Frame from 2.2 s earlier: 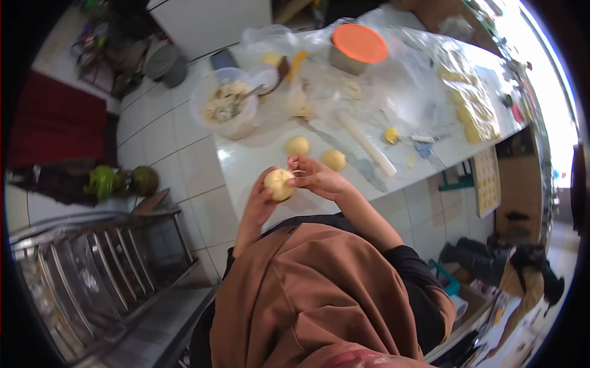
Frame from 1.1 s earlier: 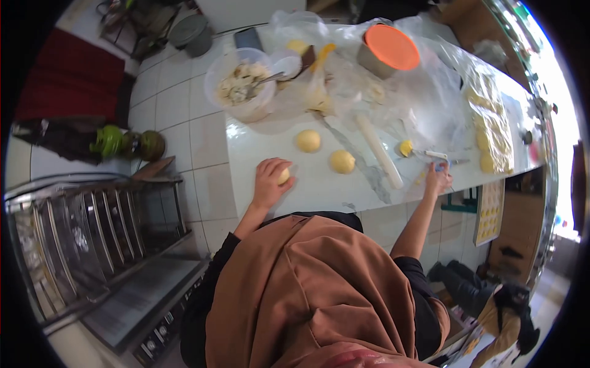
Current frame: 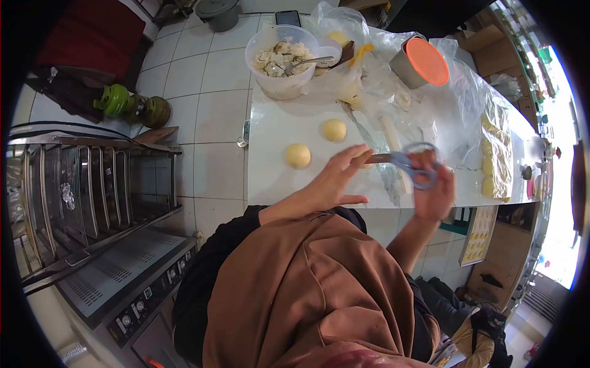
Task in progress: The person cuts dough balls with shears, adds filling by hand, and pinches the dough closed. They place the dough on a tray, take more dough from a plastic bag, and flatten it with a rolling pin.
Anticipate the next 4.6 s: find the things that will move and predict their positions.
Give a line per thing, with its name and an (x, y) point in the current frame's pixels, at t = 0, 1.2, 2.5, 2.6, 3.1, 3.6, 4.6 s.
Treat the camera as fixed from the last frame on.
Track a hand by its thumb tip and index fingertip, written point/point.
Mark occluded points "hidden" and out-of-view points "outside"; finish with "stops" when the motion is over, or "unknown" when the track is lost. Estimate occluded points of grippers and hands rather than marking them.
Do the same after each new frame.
yellow dough ball: (297, 155) (298, 166) (300, 171) stops
blue-handled shears: (398, 160) (356, 122) (302, 120) (301, 120) (362, 162) (350, 176) (309, 232)
left hand: (365, 191)/(370, 152) (294, 180)/(307, 156) (299, 183)/(296, 160) (299, 184)/(296, 160) (291, 170)/(283, 149) (276, 163)/(274, 147) (313, 227)/(314, 230)
right hand: (447, 166)/(431, 158) (421, 119)/(389, 86) (313, 79)/(314, 94) (312, 81)/(314, 94) (409, 151)/(394, 154) (393, 176)/(379, 178) (316, 264)/(306, 256)

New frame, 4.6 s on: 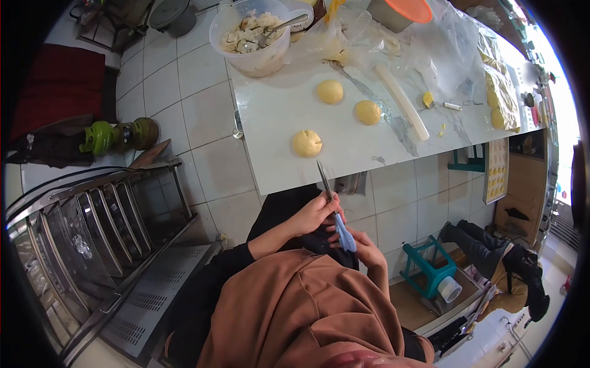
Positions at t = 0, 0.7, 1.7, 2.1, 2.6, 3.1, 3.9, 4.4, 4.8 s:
blue-handled shears: (334, 208) (324, 202) (278, 212) (251, 174) (252, 168) (228, 178) (440, 107) (394, 67) (394, 69)
left hand: (337, 201)/(338, 204) (323, 189)/(329, 195) (282, 202)/(293, 213) (259, 170)/(259, 185) (261, 166)/(259, 180) (233, 176)/(235, 186) (358, 196)/(370, 181) (251, 152)/(250, 137) (268, 123)/(266, 110)
right hand: (350, 240)/(337, 233) (345, 228)/(332, 233) (280, 240)/(264, 244) (237, 203)/(220, 196) (235, 191)/(219, 184) (213, 200)/(202, 203) (495, 105)/(461, 75) (409, 25)/(397, 37) (408, 31)/(398, 43)

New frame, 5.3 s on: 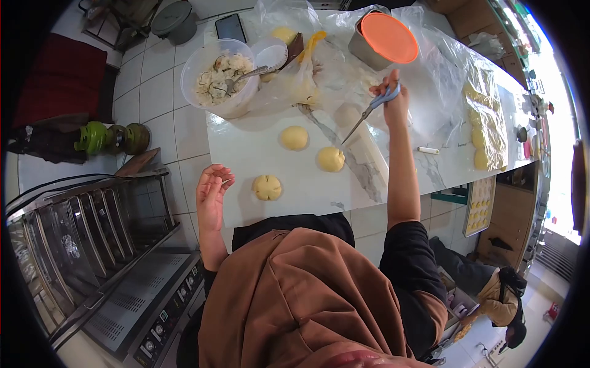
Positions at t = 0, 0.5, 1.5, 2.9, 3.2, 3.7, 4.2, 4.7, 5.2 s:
blue-handled shears: (368, 111) (300, 113) (347, 154) (310, 215) (311, 211) (325, 221) (384, 218) (380, 197) (377, 192)
left hand: (219, 179)/(221, 166) (209, 187)/(211, 175) (328, 197)/(331, 172) (321, 201)/(318, 207) (321, 197)/(318, 204) (320, 211)/(322, 213) (320, 248)/(332, 242) (291, 176)/(299, 171) (288, 170)/(295, 165)
right hand: (394, 71)/(381, 84) (275, 97)/(275, 100) (412, 151)/(387, 140) (314, 243)/(297, 242) (315, 238)/(297, 238) (346, 267)/(354, 249) (415, 244)/(412, 232) (416, 214)/(401, 210) (412, 211)/(396, 205)

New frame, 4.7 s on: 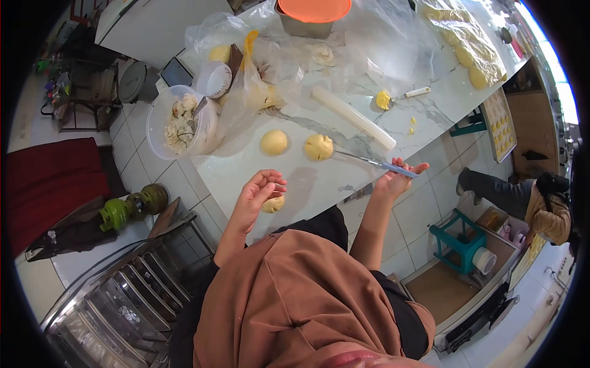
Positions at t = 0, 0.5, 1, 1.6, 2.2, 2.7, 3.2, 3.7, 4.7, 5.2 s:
yellow dough ball: (274, 142) (274, 142) (275, 142) (301, 185) stops
blue-handled shears: (382, 165) (378, 160) (404, 172) (401, 181) (310, 138) (338, 148) (353, 162) (351, 149) (271, 142) (346, 158)
left hand: (274, 185)/(281, 176) (269, 180)/(276, 172) (281, 157)/(275, 127) (302, 199)/(305, 176) (225, 211)/(213, 197) (210, 215)/(203, 205) (214, 208)/(209, 198) (211, 209)/(206, 199) (201, 215)/(196, 206) (214, 209)/(211, 199)
right hand: (426, 167)/(410, 169) (422, 166)/(403, 165) (451, 187)/(434, 182) (458, 183)/(437, 169) (313, 90)/(312, 96) (374, 108)/(362, 114) (395, 138)/(379, 147) (400, 112)/(377, 116) (238, 103)/(254, 116) (400, 126)/(380, 126)

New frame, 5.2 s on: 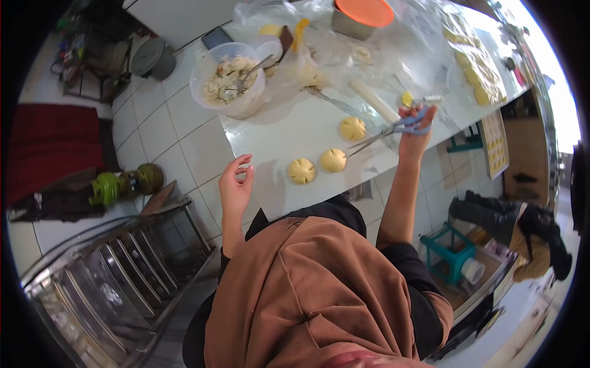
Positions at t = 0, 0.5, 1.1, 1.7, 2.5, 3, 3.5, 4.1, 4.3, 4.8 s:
yellow dough ball: (333, 160) (333, 160) (333, 160) (333, 160) (333, 160) (334, 163) (336, 163) (329, 139) stops
blue-handled shears: (389, 132) (370, 200) (362, 198) (318, 223) (364, 213) (407, 206) (398, 188) (355, 195) (354, 194) (351, 188)
left hand: (251, 167)/(249, 157) (265, 177)/(268, 168) (250, 194)/(254, 184) (318, 221)/(327, 220) (369, 193)/(370, 187) (339, 171)/(341, 150) (339, 174)/(343, 154) (331, 129)/(320, 118) (318, 120)/(309, 113) (294, 136)/(287, 128)
right hand: (435, 109)/(418, 109) (411, 219)/(395, 209) (392, 223)/(382, 213) (356, 259)/(345, 243) (347, 247)/(344, 233) (383, 225)/(381, 218) (377, 215)/(376, 208) (379, 220)/(364, 227) (375, 218)/(361, 224) (367, 212)/(361, 218)

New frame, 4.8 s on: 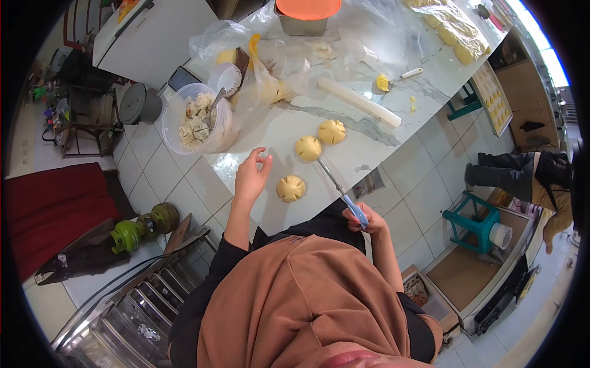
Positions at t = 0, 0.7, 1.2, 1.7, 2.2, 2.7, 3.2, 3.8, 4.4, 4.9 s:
blue-handled shears: (342, 194) (343, 193) (352, 203) (385, 140) (357, 116) (356, 122) stops
small piece of filling: hidden hidden hidden hidden hidden hidden hidden (184, 111) (239, 165) (283, 190)
left hand: (271, 158)/(264, 151) (268, 165)/(262, 157) (262, 168)/(257, 160) (255, 184)/(249, 172) (270, 173)/(262, 163) (247, 214)/(237, 208) (216, 257)/(207, 253) (197, 231)/(191, 226) (228, 207)/(224, 198) (288, 201)/(277, 193)
right hand: (361, 216)/(359, 222) (361, 213)/(359, 220) (365, 227)/(364, 234) (378, 173)/(393, 171) (374, 137)/(381, 131) (288, 103)/(275, 91) (191, 120)/(188, 122) (185, 110)/(185, 109) (242, 160)/(236, 164) (290, 187)/(288, 185)

